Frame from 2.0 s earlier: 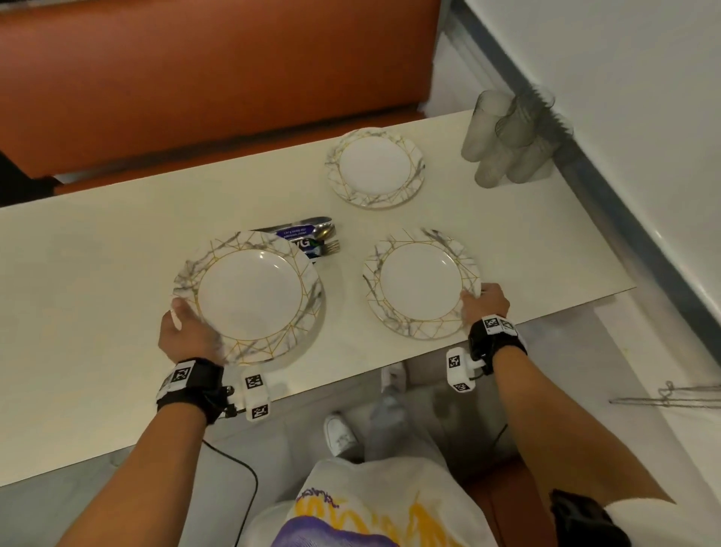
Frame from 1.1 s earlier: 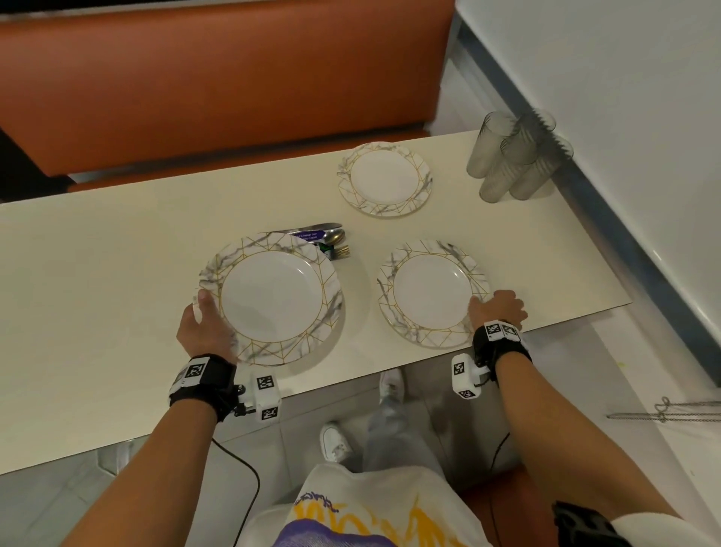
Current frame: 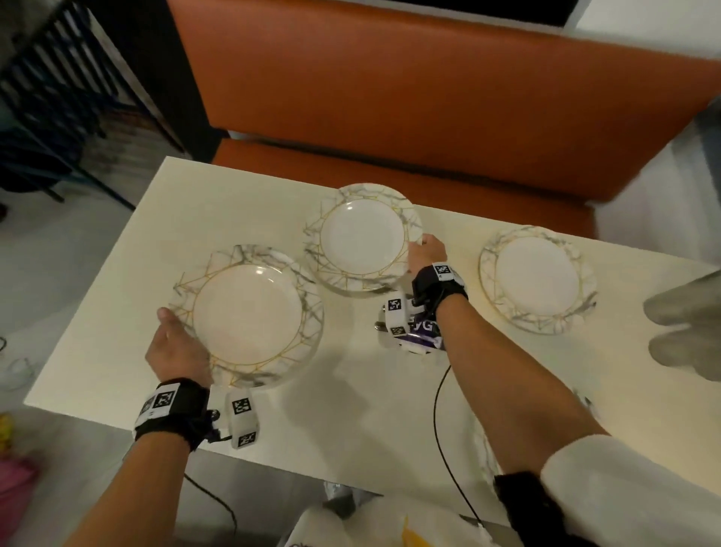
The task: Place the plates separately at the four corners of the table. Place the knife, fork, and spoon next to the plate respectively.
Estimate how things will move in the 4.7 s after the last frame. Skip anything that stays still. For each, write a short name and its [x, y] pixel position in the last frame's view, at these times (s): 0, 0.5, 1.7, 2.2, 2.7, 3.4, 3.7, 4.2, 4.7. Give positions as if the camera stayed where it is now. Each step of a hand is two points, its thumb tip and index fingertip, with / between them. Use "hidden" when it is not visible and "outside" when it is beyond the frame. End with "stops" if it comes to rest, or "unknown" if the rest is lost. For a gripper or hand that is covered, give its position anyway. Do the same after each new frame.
white plate with marbled gold rim: [363, 238] [334, 238] [326, 235] stops
white plate with marbled gold rim: [248, 314] [251, 299] [283, 376] [279, 387] stops
silver table knife: [422, 294] [422, 294] [422, 294] [422, 294] [422, 294] [419, 302] [419, 303] [418, 298] [377, 278]
left hand: [167, 327]/[173, 326] [163, 296]/[199, 306] [225, 368]/[222, 358] [217, 376]/[221, 360] [266, 339]/[275, 328] [407, 297]/[411, 290] [407, 295]/[413, 295] [409, 292]/[410, 290] [379, 290]/[377, 289]
right hand: [414, 247]/[413, 248] [377, 256]/[383, 253] [337, 364]/[347, 348] [337, 385]/[348, 364] [403, 351]/[400, 340] [441, 305]/[439, 295] [441, 304]/[441, 303] [445, 301]/[439, 289] [405, 271]/[408, 268]

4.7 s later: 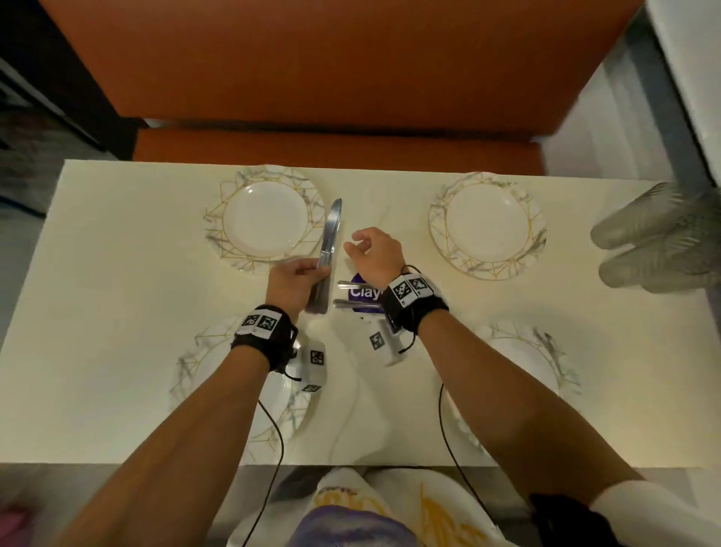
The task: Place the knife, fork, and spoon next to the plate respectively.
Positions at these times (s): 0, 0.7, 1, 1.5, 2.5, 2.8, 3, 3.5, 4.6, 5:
silver table knife: hidden [331, 374] [330, 394] [321, 400] [332, 414] stops
silver table knife: hidden hidden hidden hidden hidden [431, 325] [521, 326] [566, 380] [567, 365] [567, 365]
silver table knife: [327, 255] [283, 347] [274, 358] [269, 357] [345, 352] [416, 346] [475, 343] [517, 346] [501, 340] [481, 328]
left hand: [327, 268]/[326, 267] [284, 360]/[281, 358] [272, 373]/[271, 371] [269, 372]/[269, 371] [341, 368]/[340, 366] [420, 363]/[420, 359] [476, 362]/[477, 360] [512, 362]/[528, 368] [497, 358]/[505, 349] [470, 348]/[479, 339]
right hand: [349, 243]/[353, 239] [340, 359]/[336, 371] [336, 377]/[345, 377] [327, 389]/[329, 353] [351, 349]/[352, 345] [440, 342]/[438, 340] [546, 342]/[540, 341] [595, 390]/[588, 390] [596, 359]/[584, 339] [519, 287]/[514, 284]

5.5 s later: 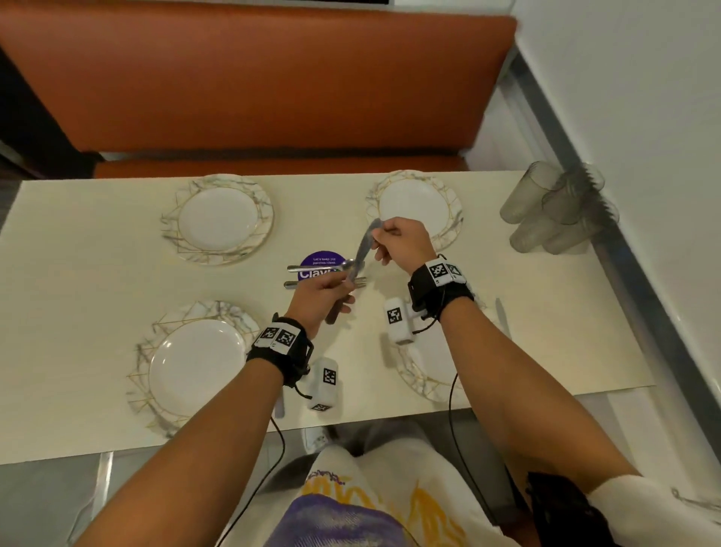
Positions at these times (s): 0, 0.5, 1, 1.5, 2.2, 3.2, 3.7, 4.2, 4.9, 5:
silver table knife: [355, 268] [351, 227] [361, 192] [372, 203] [409, 211] stops
left hand: [349, 287]/[354, 279] [324, 241]/[320, 232] [356, 186]/[346, 168] [366, 200]/[365, 190] [360, 201]/[358, 198] [356, 220]/[356, 201] stops
right hand: [377, 234]/[375, 239] [401, 218]/[396, 207] [376, 237]/[373, 219] [370, 213]/[377, 221] [407, 220]/[409, 224] stops

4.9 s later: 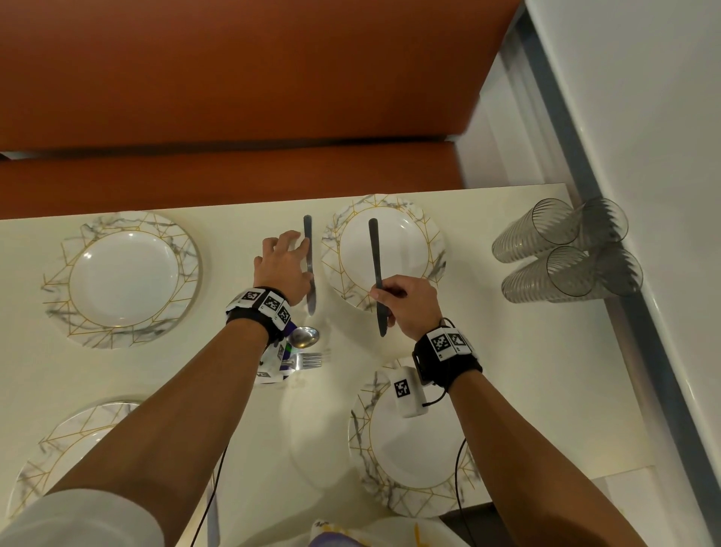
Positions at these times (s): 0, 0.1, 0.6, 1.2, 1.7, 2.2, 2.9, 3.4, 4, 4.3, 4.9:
silver table knife: [377, 277] [378, 277] [354, 268] [101, 295] [25, 302] [37, 299] [38, 291] stops
silver spoon: [301, 336] [301, 336] [301, 336] [301, 336] [301, 336] [301, 336] [301, 336] [301, 336] [287, 332] [292, 331] [259, 320]
left hand: [308, 277]/[305, 246] [309, 276]/[305, 246] [297, 265]/[286, 239] [91, 292]/[98, 285] [15, 304]/[23, 296] [28, 296]/[22, 274] [32, 296]/[27, 267] [70, 288]/[79, 278] [262, 339]/[268, 328] [271, 337]/[278, 329] [249, 321]/[261, 323]
right hand: [375, 290]/[378, 290] [376, 290]/[377, 290] [352, 282]/[354, 286] [108, 335]/[116, 334] [113, 347]/[108, 348] [124, 338]/[119, 340] [136, 337]/[131, 338] [190, 330]/[182, 328] [308, 333]/[318, 327] [311, 332]/[313, 335] [267, 276]/[274, 269]

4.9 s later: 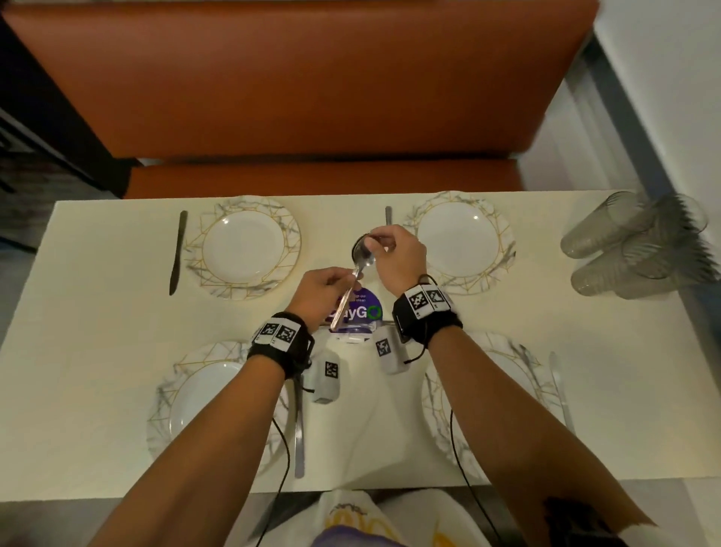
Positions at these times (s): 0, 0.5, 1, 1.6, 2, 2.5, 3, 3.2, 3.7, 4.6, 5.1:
silver spoon: hidden [322, 328] [321, 411] stops
silver spoon: hidden hidden hidden hidden hidden [470, 370] [592, 409] [589, 408] stops
silver spoon: [351, 282] [320, 321] [277, 366] [276, 371] [301, 364] [426, 356] [482, 349] [483, 349] [487, 346] [439, 297] [355, 218]
left hand: [350, 276]/[359, 280] [316, 327]/[321, 326] [267, 379]/[269, 374] [267, 383]/[268, 379] [293, 377]/[294, 377] [435, 371]/[430, 370] [492, 371]/[507, 361] [494, 368]/[509, 362] [500, 361]/[510, 358] [448, 308]/[458, 303] [348, 208]/[343, 199]
right hand: [370, 238]/[374, 234] [322, 312]/[326, 314] [319, 395]/[325, 400] [317, 401]/[330, 414] [320, 373]/[322, 371] [470, 357]/[467, 358] [594, 401]/[585, 402] [584, 398]/[586, 403] [581, 398]/[587, 400] [468, 270]/[460, 270] [374, 250]/[383, 247]

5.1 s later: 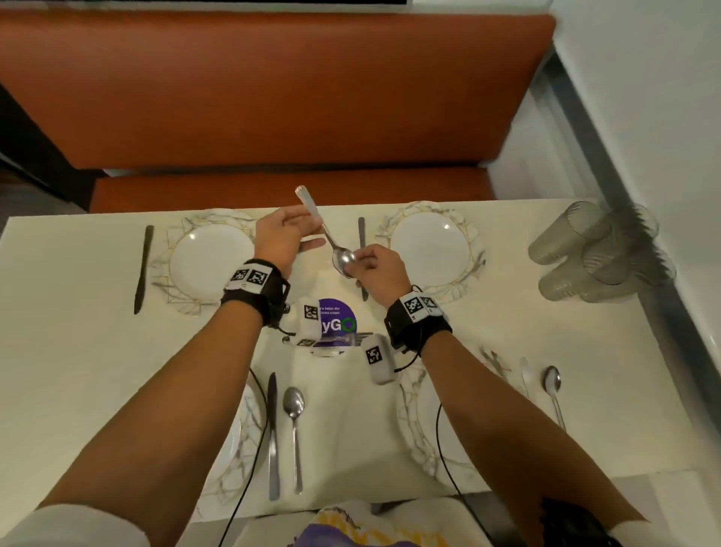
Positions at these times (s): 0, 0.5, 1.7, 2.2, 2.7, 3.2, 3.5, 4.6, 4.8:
silver spoon: [326, 231] [353, 247] [388, 249] [361, 253] [249, 283] [109, 261] [116, 264] [99, 258] [99, 258]
left hand: [317, 223]/[312, 213] [345, 252]/[344, 246] [350, 250]/[342, 258] [328, 257]/[334, 261] [252, 297]/[254, 292] [112, 274]/[118, 271] [110, 272]/[121, 271] [127, 256]/[132, 258] [182, 269]/[185, 269]
right hand: [344, 263]/[354, 260] [371, 281]/[373, 278] [402, 285]/[404, 278] [377, 293]/[381, 283] [256, 317]/[269, 307] [174, 316]/[162, 314] [184, 305]/[174, 301] [219, 305]/[210, 300] [262, 311]/[249, 305]

